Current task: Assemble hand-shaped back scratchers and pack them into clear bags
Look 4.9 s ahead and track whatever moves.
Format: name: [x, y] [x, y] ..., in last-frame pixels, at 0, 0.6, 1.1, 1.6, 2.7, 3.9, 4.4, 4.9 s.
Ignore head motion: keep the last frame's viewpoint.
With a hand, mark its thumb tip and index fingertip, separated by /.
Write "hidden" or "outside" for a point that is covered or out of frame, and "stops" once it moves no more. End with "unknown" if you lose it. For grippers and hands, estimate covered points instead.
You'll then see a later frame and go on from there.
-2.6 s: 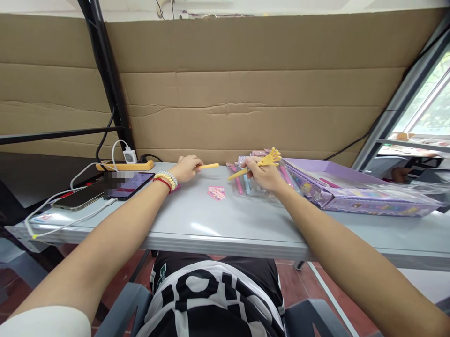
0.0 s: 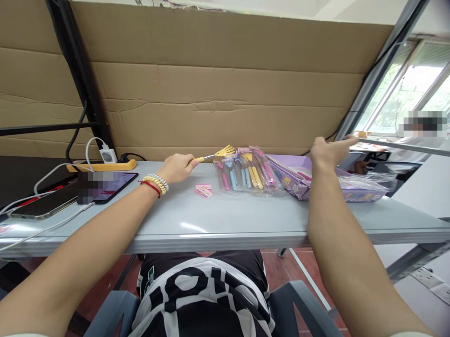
yellow hand-shaped back scratcher: [211, 156] [212, 159] [212, 161] [211, 162] [200, 157] [205, 162] stops
left hand: [196, 161]/[192, 167] [197, 163]/[193, 169] [197, 164]/[192, 170] [197, 165]/[192, 171] [192, 160]/[184, 172] [194, 164]/[187, 173] stops
right hand: [319, 144]/[345, 138] [325, 151]/[346, 152] [318, 155]/[337, 158] [297, 143]/[303, 134] [235, 176]/[226, 175] [243, 167]/[237, 164] [237, 160]/[242, 166] [230, 164]/[247, 167]

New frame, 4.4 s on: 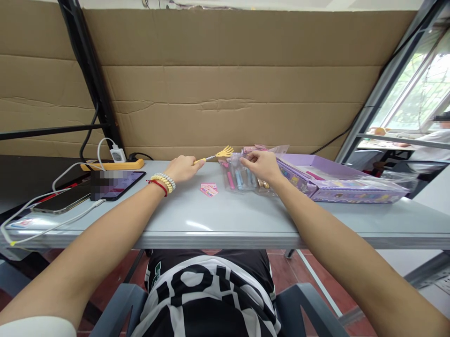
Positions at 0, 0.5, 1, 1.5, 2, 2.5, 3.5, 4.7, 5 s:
yellow hand-shaped back scratcher: [212, 156] [213, 160] [208, 141] [221, 147] [216, 142] [215, 142] [228, 155] [230, 170] [229, 173]
clear plastic bag: [271, 154] [265, 155] [243, 165] [224, 173] [222, 173] [222, 173] [226, 169] [224, 179] [222, 190]
left hand: [204, 161]/[194, 172] [205, 163]/[194, 173] [210, 158]/[196, 167] [219, 179]/[212, 172] [216, 177]/[206, 170] [219, 175]/[206, 169] [224, 183]/[211, 179] [228, 175]/[221, 167] [227, 179]/[221, 186]
right hand: [242, 160]/[248, 165] [236, 163]/[253, 166] [236, 171]/[249, 170] [225, 178]/[239, 177] [226, 175]/[240, 174] [225, 174]/[231, 176] [225, 159]/[227, 162] [224, 166]/[228, 174] [222, 175]/[224, 181]

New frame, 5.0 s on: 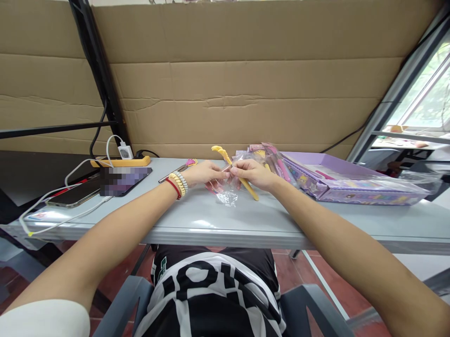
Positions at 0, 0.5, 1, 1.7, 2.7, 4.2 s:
yellow hand-shaped back scratcher: [235, 170] [237, 165] [233, 166] [237, 158] [238, 156] [235, 160]
clear plastic bag: [228, 187] [222, 172] [203, 145] [210, 144] [213, 144] [218, 154]
left hand: [234, 176]/[227, 183] [223, 163]/[220, 167] [199, 138]/[198, 142] [210, 140]/[210, 140] [219, 145]/[221, 157] [230, 164]/[224, 176]
right hand: [229, 172]/[230, 178] [228, 164]/[233, 169] [232, 166]/[240, 178] [237, 160]/[239, 169] [238, 157]/[238, 148] [232, 163]/[228, 155]

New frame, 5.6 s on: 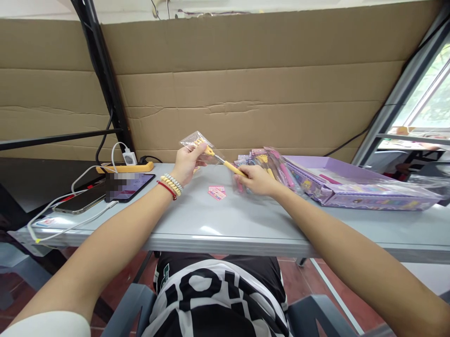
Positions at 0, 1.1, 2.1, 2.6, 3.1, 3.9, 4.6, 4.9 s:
yellow hand-shaped back scratcher: [220, 159] [212, 162] [218, 156] [215, 152] [216, 158] [212, 156] [211, 152] [201, 148]
clear plastic bag: [198, 147] [189, 144] [211, 145] [206, 142] [212, 153] [210, 154] [209, 150] [198, 145]
left hand: [210, 143]/[206, 150] [213, 154]/[209, 161] [233, 179]/[230, 182] [236, 178]/[232, 181] [229, 166]/[225, 172] [228, 164]/[225, 173] [230, 171]/[226, 170] [224, 164]/[220, 165]
right hand: [235, 177]/[240, 183] [233, 193]/[227, 174] [229, 197]/[229, 169] [230, 192]/[226, 178] [227, 196]/[233, 186] [231, 186]/[234, 183] [229, 186]/[235, 183] [229, 186]/[230, 172]

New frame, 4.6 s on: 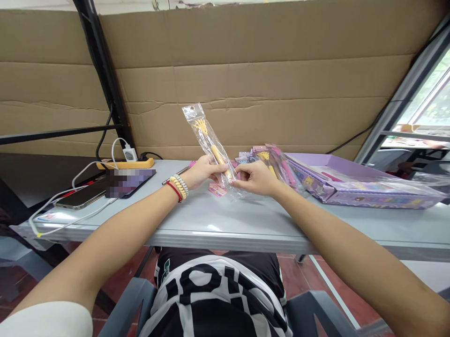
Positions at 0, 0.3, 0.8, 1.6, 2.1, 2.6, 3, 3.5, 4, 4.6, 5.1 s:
yellow hand-shaped back scratcher: [212, 148] [202, 144] [203, 145] [218, 149] [221, 148] [222, 153] [224, 153] [229, 147] [235, 143] stops
clear plastic bag: [210, 146] [199, 141] [200, 141] [215, 142] [217, 139] [219, 140] [220, 139] [227, 136] [238, 130] [238, 125] [239, 128]
left hand: [231, 167]/[227, 166] [225, 160]/[221, 161] [226, 161]/[219, 161] [236, 175]/[232, 175] [235, 187]/[233, 175] [235, 190]/[236, 173] [233, 188]/[236, 175] [232, 173]/[230, 167] [235, 179]/[238, 160] [239, 179]/[239, 171] [237, 179]/[237, 173]
right hand: [230, 182]/[235, 180] [230, 182]/[231, 169] [231, 181]/[230, 183] [230, 185]/[234, 186] [230, 185]/[237, 185] [231, 188]/[235, 187] [231, 186]/[237, 187] [233, 179]/[239, 183] stops

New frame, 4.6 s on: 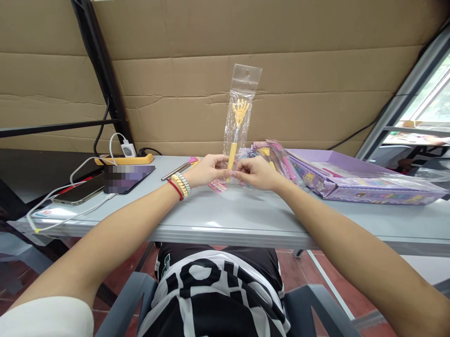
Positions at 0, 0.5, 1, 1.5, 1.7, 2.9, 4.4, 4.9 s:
yellow hand-shaped back scratcher: [236, 137] [236, 139] [236, 139] [234, 139] [233, 139] [220, 140] [226, 142] [226, 142]
clear plastic bag: [239, 119] [240, 123] [241, 124] [239, 126] [237, 127] [223, 132] [230, 133] [231, 134]
left hand: [240, 175]/[239, 167] [238, 175]/[237, 169] [234, 175]/[234, 168] [230, 174]/[230, 170] [228, 172]/[228, 169] [212, 169]/[212, 168] stops
right hand: [228, 174]/[240, 179] [231, 176]/[239, 180] [233, 177]/[239, 181] [234, 178]/[238, 180] [237, 174]/[241, 178] [225, 187]/[220, 182] [219, 189]/[231, 190] [221, 183]/[228, 183]

